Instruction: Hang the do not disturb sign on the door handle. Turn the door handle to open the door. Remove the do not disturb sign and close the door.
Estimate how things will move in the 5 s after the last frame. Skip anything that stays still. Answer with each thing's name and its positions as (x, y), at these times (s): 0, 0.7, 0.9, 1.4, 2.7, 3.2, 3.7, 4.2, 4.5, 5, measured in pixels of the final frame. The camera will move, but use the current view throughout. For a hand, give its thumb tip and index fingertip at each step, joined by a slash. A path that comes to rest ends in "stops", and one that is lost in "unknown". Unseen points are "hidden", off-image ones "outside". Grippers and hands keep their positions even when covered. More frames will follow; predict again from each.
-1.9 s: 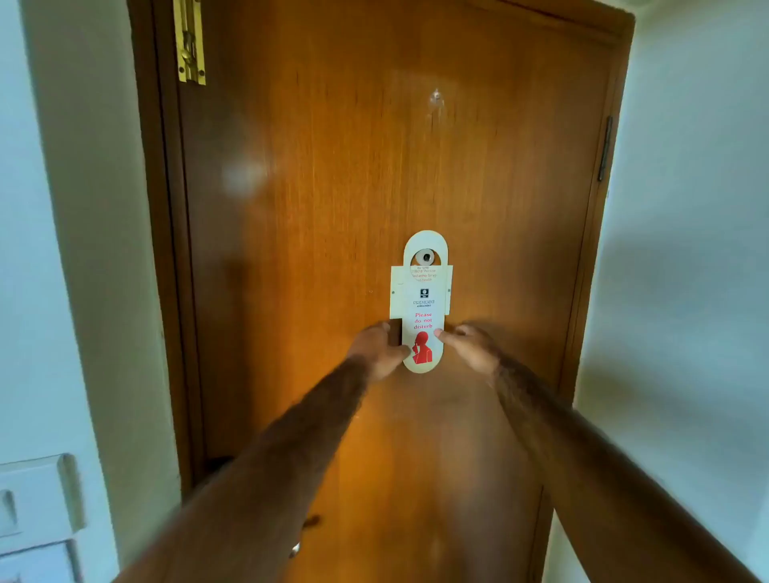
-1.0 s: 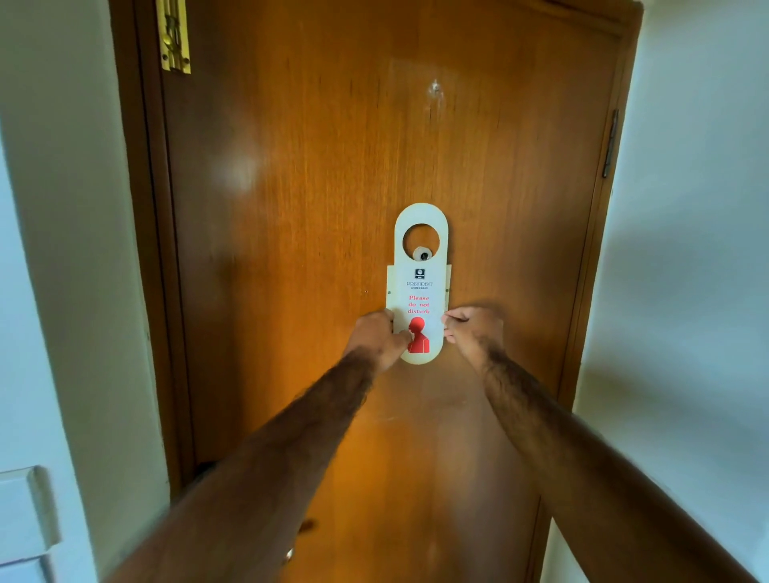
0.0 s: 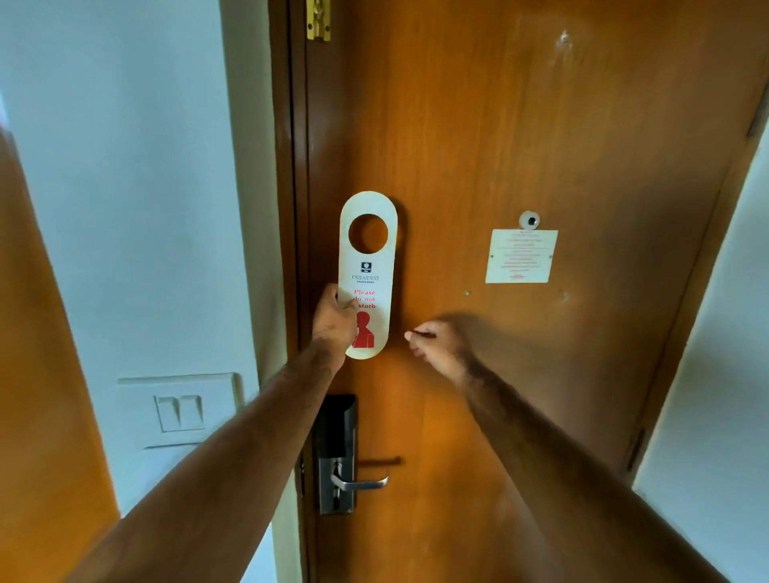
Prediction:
white do not disturb sign: (367, 275) (347, 325) (347, 326) (344, 340) (266, 499) outside outside hidden outside outside
brown wooden door with peephole: (499, 325) (499, 325) (499, 325) (446, 351) (488, 467) (435, 508) (464, 513) (553, 512) (558, 568) outside
silver lever door handle: (359, 484) (355, 487) (351, 492) (351, 506) outside outside stops
left hand: (360, 303)/(348, 288) (340, 349)/(330, 338) (340, 350)/(330, 341) (342, 363)/(331, 352) (317, 488)/(319, 466) (328, 504)/(340, 487) (375, 580)/(391, 546) outside (355, 528)/(380, 558) outside
right hand: (406, 334)/(410, 334) (343, 493)/(358, 486) (342, 479)/(355, 484) (343, 493)/(361, 504) outside outside outside outside outside outside

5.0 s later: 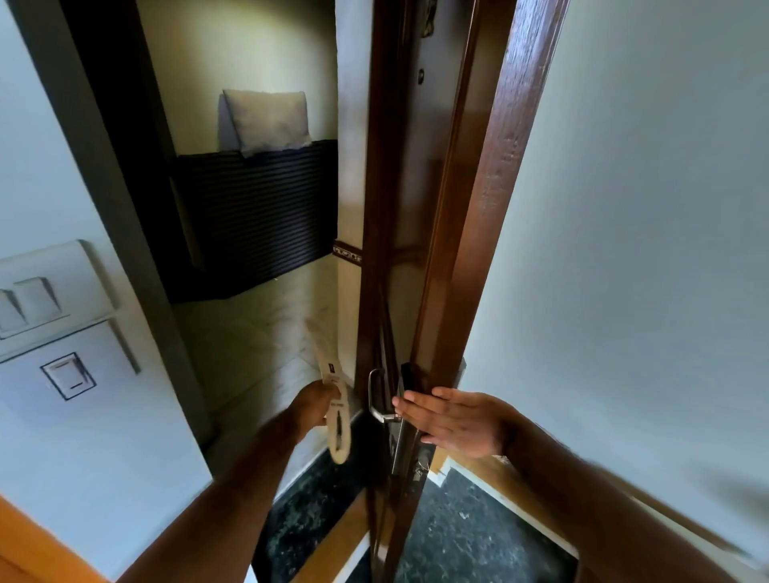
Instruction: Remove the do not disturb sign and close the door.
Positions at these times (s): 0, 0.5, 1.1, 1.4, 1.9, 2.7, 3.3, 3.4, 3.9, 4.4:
white do not disturb sign: (332, 391) (376, 399) (413, 449) (389, 456) (389, 456) hidden hidden hidden hidden hidden
brown wooden door with peephole: (421, 264) (426, 262) (425, 264) (424, 266) (409, 257) (329, 240) (307, 221) (301, 222) (290, 212) (273, 210)
silver lever door handle: (351, 395) (351, 395) (351, 395) (351, 395) (351, 395) (351, 395) (293, 382) (290, 375) (267, 354) (253, 333)
left hand: (333, 394)/(339, 393) (349, 421)/(357, 408) (418, 457)/(418, 425) (362, 445)/(359, 395) (444, 281)/(461, 224) (320, 252)/(323, 189) (251, 230)/(270, 182) (244, 225)/(252, 173) (235, 219)/(210, 161) (223, 209)/(182, 158)
right hand: (422, 425)/(399, 400) (432, 424)/(411, 400) (431, 421)/(410, 398) (429, 424)/(408, 399) (395, 423)/(375, 395) (336, 435)/(312, 416) (312, 395)/(305, 368) (310, 401)/(305, 375) (278, 397)/(274, 369) (262, 383)/(256, 363)

